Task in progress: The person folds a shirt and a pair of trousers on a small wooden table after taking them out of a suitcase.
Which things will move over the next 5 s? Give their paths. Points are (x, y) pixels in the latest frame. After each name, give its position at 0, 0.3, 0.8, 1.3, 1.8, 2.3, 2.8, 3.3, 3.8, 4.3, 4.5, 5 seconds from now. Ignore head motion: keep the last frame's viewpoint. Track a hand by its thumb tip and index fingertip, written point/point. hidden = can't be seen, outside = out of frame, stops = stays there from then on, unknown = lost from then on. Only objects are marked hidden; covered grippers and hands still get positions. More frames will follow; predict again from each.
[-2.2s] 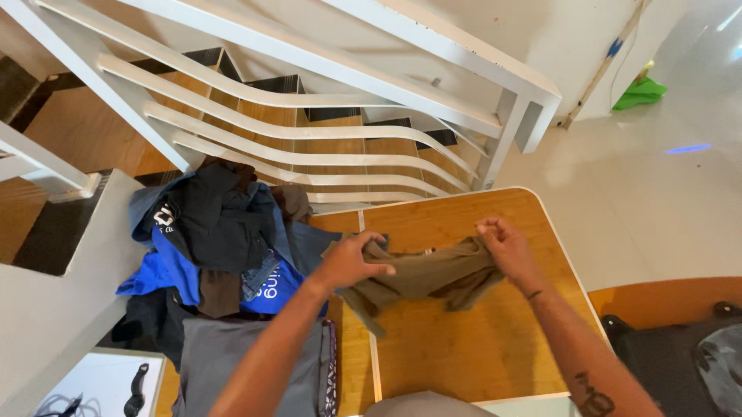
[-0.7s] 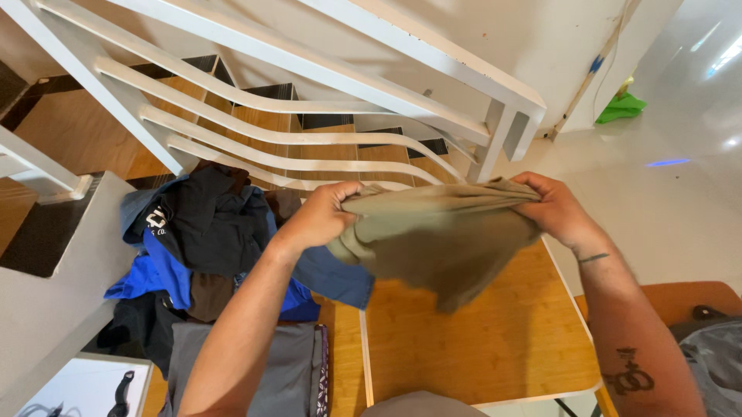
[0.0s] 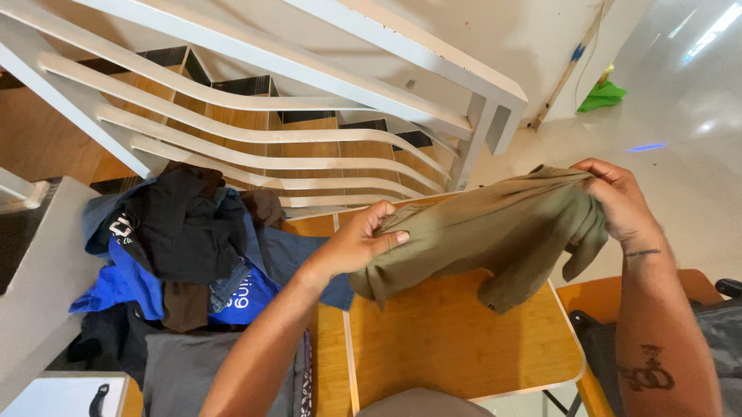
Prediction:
olive green T-shirt: (487, 234) (504, 237) (566, 241) (562, 216) (607, 210) (583, 227) (452, 264) (397, 285) (391, 294) (405, 294) stops
left hand: (406, 238)/(406, 226) (429, 242)/(419, 234) (549, 303)/(536, 284) (481, 209)/(482, 191) (511, 125)/(525, 110) (513, 104)/(531, 97) (393, 157)/(400, 157) (311, 223)/(316, 221) (317, 265)/(320, 250) (353, 358)/(340, 328) (336, 361)/(310, 343) (335, 339)/(311, 320)
right hand: (582, 185)/(570, 178) (603, 178)/(592, 171) (675, 136)/(663, 125) outside/(731, 125) outside (707, 319)/(704, 307) (431, 353)/(433, 347) (324, 366)/(331, 364) (378, 347)/(384, 339) (474, 335)/(487, 307) (483, 328)/(494, 300) (496, 290)/(506, 284)

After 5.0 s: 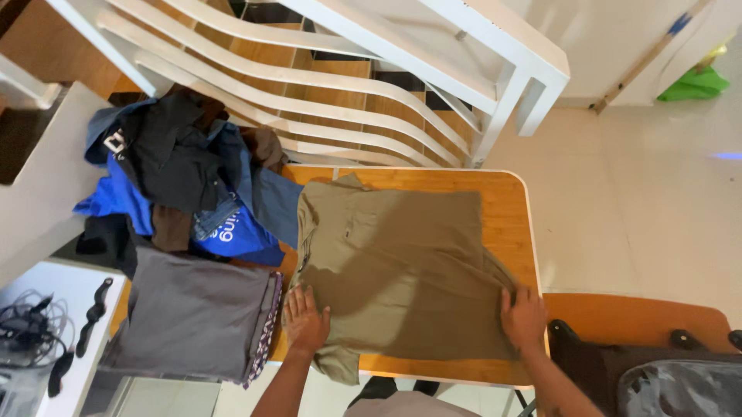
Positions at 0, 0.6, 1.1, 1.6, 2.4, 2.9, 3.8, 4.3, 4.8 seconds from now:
olive green T-shirt: (400, 276) (406, 274) (424, 280) (421, 276) (417, 275) (423, 276) (425, 263) (428, 259) (418, 268)
left hand: (328, 308)/(306, 286) (335, 235)/(313, 206) (317, 232)/(313, 227) (311, 230)/(307, 224) (309, 229)/(304, 223) (310, 230)/(306, 223) (331, 189)/(323, 183) (391, 275)/(379, 253) (348, 304)/(334, 279)
right hand: (506, 292)/(519, 286) (490, 245)/(497, 245) (530, 229)/(523, 240) (533, 221)/(525, 233) (505, 223)/(497, 228) (543, 202)/(548, 186) (523, 199)/(530, 193) (461, 271)/(471, 247) (495, 304)/(508, 278)

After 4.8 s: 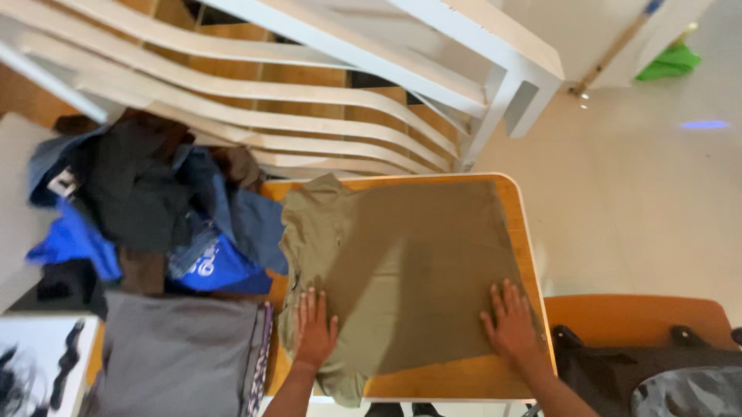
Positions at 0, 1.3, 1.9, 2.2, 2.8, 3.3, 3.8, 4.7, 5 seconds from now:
olive green T-shirt: (406, 278) (393, 280) (398, 278) (401, 283) (400, 289) (400, 317) (401, 305) (402, 270) (403, 273)
left hand: (334, 317)/(319, 292) (323, 378)/(316, 374) (331, 377)/(313, 377) (325, 384)/(325, 382) (318, 396)/(322, 388) outside/(293, 410) (286, 372)/(291, 361) (288, 335)/(260, 325) (283, 336)/(274, 341)
right hand: (485, 313)/(498, 286) (508, 355)/(514, 344) (517, 351)/(526, 344) (523, 357)/(529, 352) (521, 355)/(532, 348) (530, 397)/(539, 384) (534, 372)/(545, 360) (511, 313)/(514, 315) (521, 303)/(520, 307)

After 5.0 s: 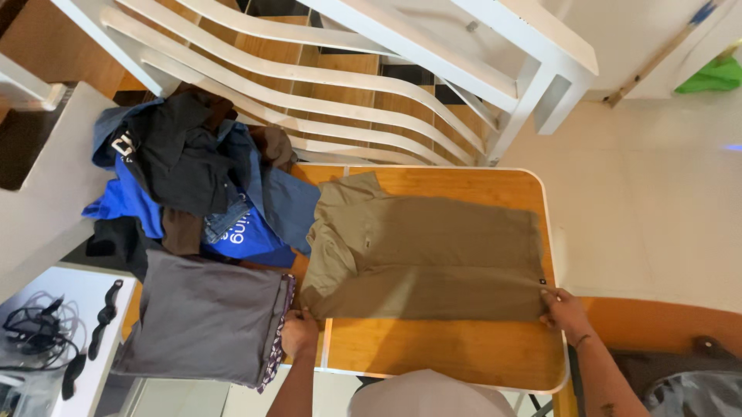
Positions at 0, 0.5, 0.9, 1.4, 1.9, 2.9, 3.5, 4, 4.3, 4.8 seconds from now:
olive green T-shirt: (424, 255) (432, 256) (434, 264) (435, 264) (436, 264) (433, 260) (434, 261) (440, 260) (435, 264) (438, 266)
left hand: (308, 307)/(299, 313) (311, 308)/(307, 317) (309, 318)/(300, 323) (307, 317)/(298, 321) (310, 315)/(299, 316) (372, 305)/(358, 280) (356, 306)/(343, 280) (348, 289)/(333, 264) (340, 265)/(327, 236) (336, 258)/(331, 238)
right hand: (541, 289)/(540, 293) (552, 293)/(554, 294) (559, 299)/(567, 299) (562, 301)/(575, 303) (563, 309)/(582, 311) (496, 303)/(500, 273) (525, 305)/(534, 276) (478, 291)/(492, 267) (389, 284)/(405, 274) (372, 281)/(376, 274)

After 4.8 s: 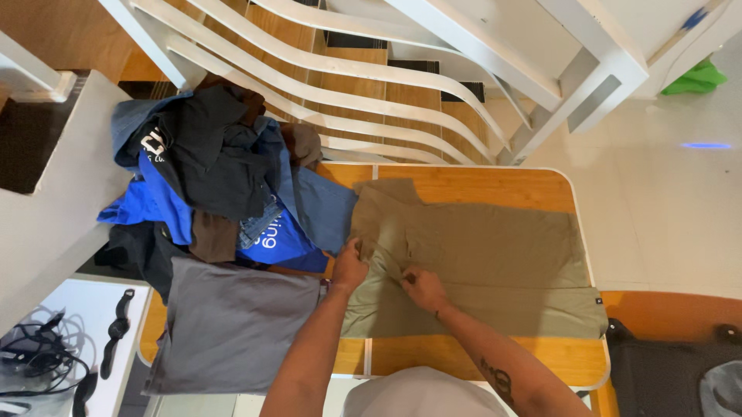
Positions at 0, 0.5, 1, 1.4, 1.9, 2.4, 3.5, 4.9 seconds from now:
olive green T-shirt: (470, 266) (466, 265) (465, 262) (464, 262) (464, 266) (466, 268) (467, 266) (473, 293)
left hand: (363, 259)/(357, 238) (378, 269)/(386, 257) (362, 299)/(370, 290) (381, 327)/(384, 300) (388, 321)/(375, 292) (390, 320)/(378, 291) (380, 196)/(372, 175) (371, 320)/(386, 311)
right hand: (404, 282)/(405, 274) (411, 270)/(409, 266) (413, 296)/(409, 287) (421, 306)/(417, 284) (496, 310)/(505, 283) (511, 298)/(523, 278) (556, 225)/(559, 216) (566, 295)/(563, 271)

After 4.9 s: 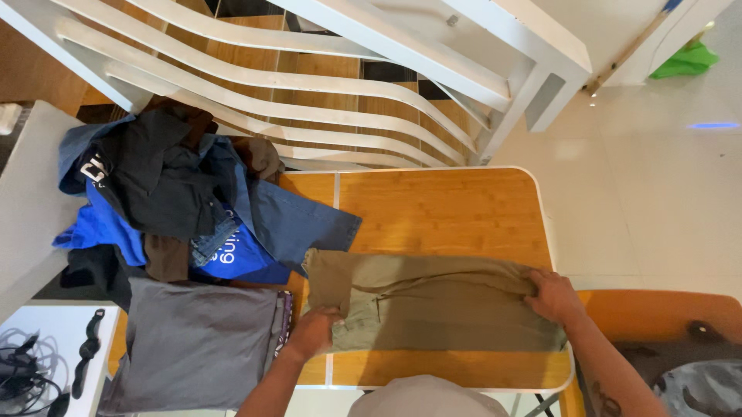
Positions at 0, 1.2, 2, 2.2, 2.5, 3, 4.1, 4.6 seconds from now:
left hand: (325, 334)/(342, 324) (325, 310)/(328, 288) (327, 270)/(326, 250) (324, 268)/(317, 259) (319, 264)/(317, 252) (351, 292)/(343, 274) (342, 343)/(339, 336) (335, 340)/(336, 330)
right hand: (528, 298)/(526, 274) (515, 285)/(521, 264) (422, 379)/(413, 337) (399, 296)/(398, 265) (437, 302)/(442, 275) (474, 286)/(481, 258) (371, 340)/(366, 314) (352, 338)/(355, 320)

